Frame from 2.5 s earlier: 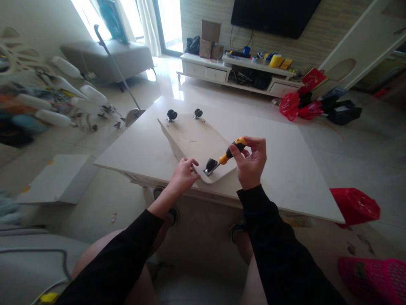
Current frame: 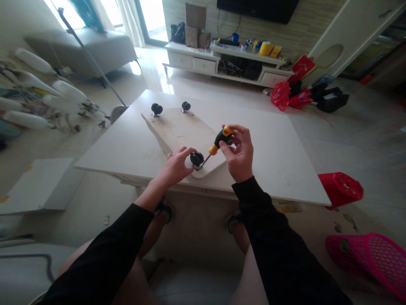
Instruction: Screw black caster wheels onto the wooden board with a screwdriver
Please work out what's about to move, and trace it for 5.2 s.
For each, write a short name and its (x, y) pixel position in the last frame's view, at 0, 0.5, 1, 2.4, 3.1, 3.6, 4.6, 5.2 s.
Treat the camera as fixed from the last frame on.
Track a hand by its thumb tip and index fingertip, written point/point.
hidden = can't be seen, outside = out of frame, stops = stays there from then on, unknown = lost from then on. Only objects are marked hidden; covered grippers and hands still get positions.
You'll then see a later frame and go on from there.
left hand: (193, 167)/(197, 155) (197, 167)/(201, 152) (212, 160)/(211, 160) (210, 159)/(210, 159) stops
right hand: (218, 143)/(226, 129) (219, 142)/(221, 126) (215, 139)/(223, 125) (214, 140)/(222, 129) (211, 139)/(223, 130) (215, 139)/(225, 129) (214, 139)/(222, 128) (211, 140)/(224, 130)

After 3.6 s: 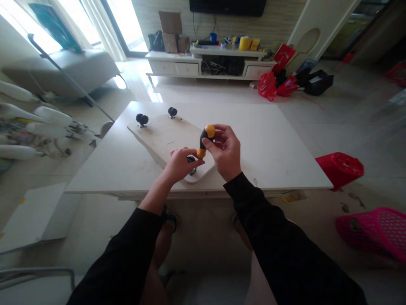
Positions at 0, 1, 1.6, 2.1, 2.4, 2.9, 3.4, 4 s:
yellow and black screwdriver: (203, 147) (203, 146) (205, 146) (207, 147) (206, 146) (204, 147) (212, 142) (222, 141)
left hand: (203, 161)/(201, 160) (202, 159)/(199, 160) (203, 161)/(200, 161) (204, 161)/(200, 161) (202, 161)/(200, 161) (202, 160)/(199, 159) (194, 168)/(199, 165) (195, 168)/(194, 172)
right hand: (201, 140)/(210, 129) (200, 140)/(207, 128) (197, 142)/(210, 129) (198, 142)/(211, 130) (197, 142)/(209, 129) (196, 143)/(210, 129) (208, 137)/(220, 126) (218, 134)/(229, 123)

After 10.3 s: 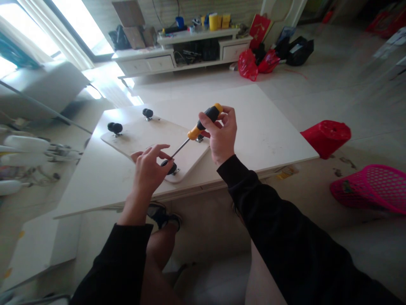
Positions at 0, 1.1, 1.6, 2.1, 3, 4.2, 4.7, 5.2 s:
yellow and black screwdriver: (197, 130) (195, 131) (196, 130) (196, 130) (198, 133) (192, 137) (188, 141) (186, 141)
left hand: (171, 158)/(170, 147) (171, 159)/(171, 149) (172, 158)/(171, 147) (172, 159)/(171, 147) (173, 159)/(173, 149) (174, 167)/(173, 159) (174, 167)/(173, 159) (174, 167)/(176, 162)
right hand: (199, 110)/(213, 109) (197, 112)/(210, 107) (197, 112)/(213, 104) (196, 113)/(211, 105) (196, 119)/(210, 101) (185, 126)/(196, 112) (180, 131)/(190, 118) (178, 133)/(186, 117)

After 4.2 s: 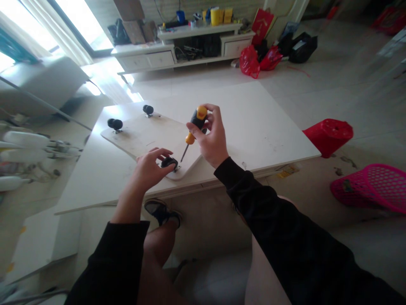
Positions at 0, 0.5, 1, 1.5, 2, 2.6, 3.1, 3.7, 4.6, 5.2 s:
yellow and black screwdriver: (193, 133) (189, 138) (186, 138) (179, 138) (178, 139) (181, 140) (179, 140) stops
right hand: (186, 122)/(198, 107) (181, 127)/(191, 114) (178, 129)/(188, 113) (176, 132)/(172, 109) (181, 127)/(173, 110) (175, 127)/(179, 120) (175, 130)/(177, 119) (173, 132)/(175, 120) (176, 133)/(176, 118) (179, 130)/(170, 112)

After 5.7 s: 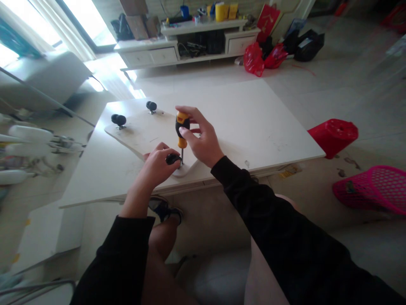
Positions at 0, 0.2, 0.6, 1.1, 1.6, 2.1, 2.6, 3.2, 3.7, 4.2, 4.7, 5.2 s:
yellow and black screwdriver: (183, 136) (181, 136) (182, 136) (184, 136) (185, 137) (183, 137) (184, 137) (186, 137) (203, 118) (176, 136) (169, 141) (163, 144)
left hand: (179, 161)/(180, 157) (179, 161)/(180, 157) (179, 161)/(180, 157) (179, 161)/(180, 157) (180, 163)/(180, 157) (176, 167)/(180, 156) (176, 166)/(179, 157) (176, 167)/(179, 157) (168, 162)/(169, 147) (165, 167)/(169, 164) (166, 166)/(172, 163) (167, 164)/(173, 163)
right hand: (184, 129)/(175, 109) (187, 130)/(174, 106) (183, 126)/(180, 110) (180, 123)/(186, 113) (177, 127)/(183, 114) (177, 127)/(177, 116) (178, 127)/(181, 117) (181, 127)/(185, 115) (206, 107)/(219, 92) (176, 127)/(183, 107) (168, 134)/(171, 115) (164, 139)/(159, 117)

